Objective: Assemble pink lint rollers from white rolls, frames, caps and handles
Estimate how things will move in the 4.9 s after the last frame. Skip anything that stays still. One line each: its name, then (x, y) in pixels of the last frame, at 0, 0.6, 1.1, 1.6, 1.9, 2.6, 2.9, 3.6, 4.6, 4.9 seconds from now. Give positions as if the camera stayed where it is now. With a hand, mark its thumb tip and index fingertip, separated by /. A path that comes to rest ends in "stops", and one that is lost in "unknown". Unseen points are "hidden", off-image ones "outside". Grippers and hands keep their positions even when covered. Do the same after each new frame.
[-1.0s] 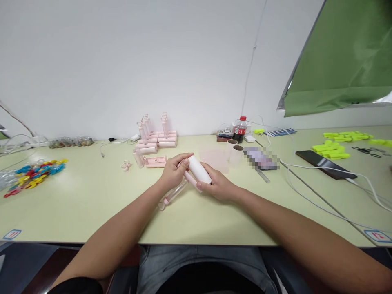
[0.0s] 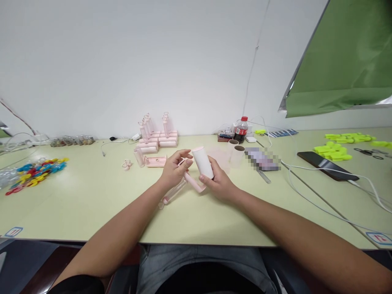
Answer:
pink roller frame: (195, 183) (180, 190) (182, 186) stops
pink hanging ring plug: (162, 204) hidden hidden hidden hidden (152, 180) (152, 180) (152, 180) hidden hidden
round pink end cap: (197, 149) (199, 148) (192, 152) (187, 156) (187, 156) (187, 158) (188, 161) (190, 163) hidden hidden
left hand: (192, 159)/(190, 151) (188, 172)/(190, 165) (181, 156)/(185, 150) (190, 162)/(188, 154) (190, 163)/(188, 155) (191, 162)/(188, 155) (193, 167)/(188, 159) (195, 168)/(189, 161) (182, 165)/(179, 168) (180, 169)/(175, 174)
right hand: (200, 176)/(201, 156) (201, 173)/(203, 155) (200, 177)/(199, 159) (203, 175)/(201, 160) (204, 174)/(203, 158) (206, 169)/(208, 154) (207, 167)/(208, 155) (213, 159)/(213, 152) (217, 156)/(218, 150) (216, 157)/(216, 151)

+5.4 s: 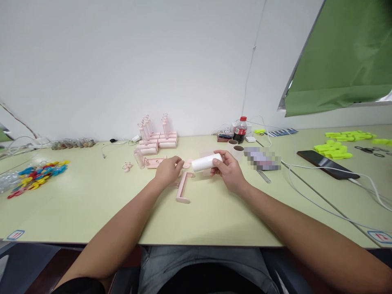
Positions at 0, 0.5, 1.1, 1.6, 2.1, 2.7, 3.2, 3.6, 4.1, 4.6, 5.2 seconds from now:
white lint roll: (206, 163) (196, 164) (195, 163) (184, 154) (184, 155) (184, 155) (201, 162) (242, 150) (244, 164) (242, 162) (238, 160)
round pink end cap: hidden (209, 170) (208, 169) (202, 182) (199, 181) (195, 169) (195, 167) stops
left hand: (182, 162)/(182, 165) (188, 156)/(185, 155) (187, 155)/(181, 154) (174, 148)/(171, 151) (175, 148)/(172, 151) (175, 148)/(171, 151) (190, 158)/(186, 168) (188, 162)/(181, 172) stops
right hand: (212, 159)/(214, 154) (210, 166)/(207, 163) (206, 167)/(204, 161) (202, 184)/(202, 186) (207, 180)/(204, 182) (201, 187)/(199, 186) (202, 171)/(204, 161) (237, 147)/(244, 146) (239, 163)/(244, 158) (235, 165)/(237, 156) (230, 161)/(235, 151)

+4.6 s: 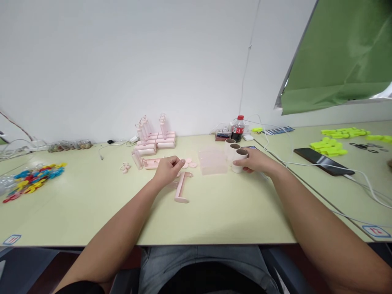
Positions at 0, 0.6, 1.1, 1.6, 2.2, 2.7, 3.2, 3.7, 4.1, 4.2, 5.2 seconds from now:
pink roller frame: (181, 188) (181, 188) (181, 188) (181, 189) (196, 179) (204, 180) (206, 184) stops
translucent pink handle: (174, 182) (174, 182) (174, 182) (173, 187) (186, 176) hidden hidden hidden hidden hidden hidden
left hand: (185, 161)/(179, 170) (184, 161)/(177, 170) (171, 177)/(175, 177) (171, 190)/(175, 186) (195, 183)/(192, 177) (200, 178)/(202, 182) (204, 182)/(201, 190) stops
right hand: (233, 164)/(235, 155) (229, 160)/(233, 149) (227, 160)/(234, 149) (234, 148)/(244, 139) (199, 174)/(201, 177) (200, 176)/(196, 191) (202, 182)/(211, 193) (202, 184)/(213, 192) (203, 184)/(215, 192) stops

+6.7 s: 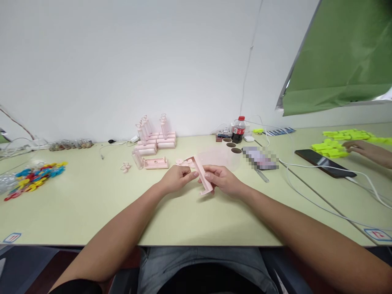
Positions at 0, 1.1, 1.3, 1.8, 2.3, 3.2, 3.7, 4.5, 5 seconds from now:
pink roller frame: (202, 176) (141, 174) (141, 175) (142, 173) (141, 172) (150, 170) stops
translucent pink handle: hidden hidden hidden hidden hidden (202, 167) (212, 166) (207, 172) (216, 160)
pink hanging ring plug: hidden hidden hidden hidden hidden (193, 168) (196, 170) (188, 179) (184, 170)
right hand: (203, 174)/(195, 171) (156, 175)/(159, 174) (156, 174)/(155, 173) (155, 174)/(154, 169) (155, 173)/(157, 168) (197, 166)/(206, 169) (197, 164)/(199, 170) (197, 172)/(196, 174) (204, 159)/(206, 157)

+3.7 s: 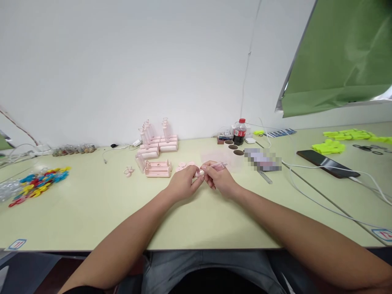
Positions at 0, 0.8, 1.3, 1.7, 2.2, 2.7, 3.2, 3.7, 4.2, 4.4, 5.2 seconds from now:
translucent pink handle: (215, 168) (210, 175) (219, 163) (213, 165) (213, 166) (207, 169) (205, 170) (203, 173) (182, 193) (144, 167) (141, 169)
pink hanging ring plug: (200, 173) (192, 182) (188, 173) (184, 167) (169, 155) (126, 179) (127, 174) hidden hidden hidden hidden
left hand: (201, 178)/(197, 178) (206, 186)/(205, 193) (175, 155)/(174, 161) (192, 166)/(189, 167) (175, 156)/(175, 157) (131, 182)/(121, 187) (132, 174)/(125, 174) (135, 167)/(131, 163) (184, 179)/(179, 182) (144, 158)/(139, 162) (142, 162)/(133, 162)
right hand: (201, 167)/(203, 173) (201, 175)/(200, 177) (207, 162)/(210, 159) (204, 167)/(204, 160) (204, 169)/(202, 163) (199, 172)/(200, 172) (199, 175)/(200, 175) (197, 174)/(201, 178) (189, 203)/(189, 197) (190, 196)/(187, 191) (190, 196)/(189, 194)

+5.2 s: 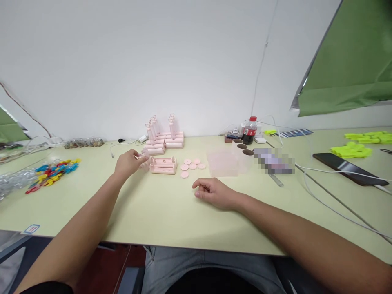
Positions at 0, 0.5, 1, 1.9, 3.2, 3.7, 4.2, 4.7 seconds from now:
assembled pink lint roller: hidden hidden hidden hidden (166, 149) (183, 134) (207, 156) (182, 146)
translucent roller cover: hidden hidden hidden hidden (168, 155) (191, 138) (214, 160) (218, 160)
left hand: (147, 157)/(138, 158) (178, 161)/(172, 152) (175, 163)/(171, 147) (171, 141)/(167, 131) (161, 134)/(162, 132) (163, 116)/(159, 115) (199, 153)/(196, 154) (181, 147)/(182, 146)
right hand: (195, 194)/(193, 192) (194, 195)/(193, 193) (194, 196)/(192, 194) (194, 196)/(192, 194) (194, 197)/(192, 194) (198, 179)/(197, 167) (210, 164)/(211, 159) (222, 165)/(219, 152)

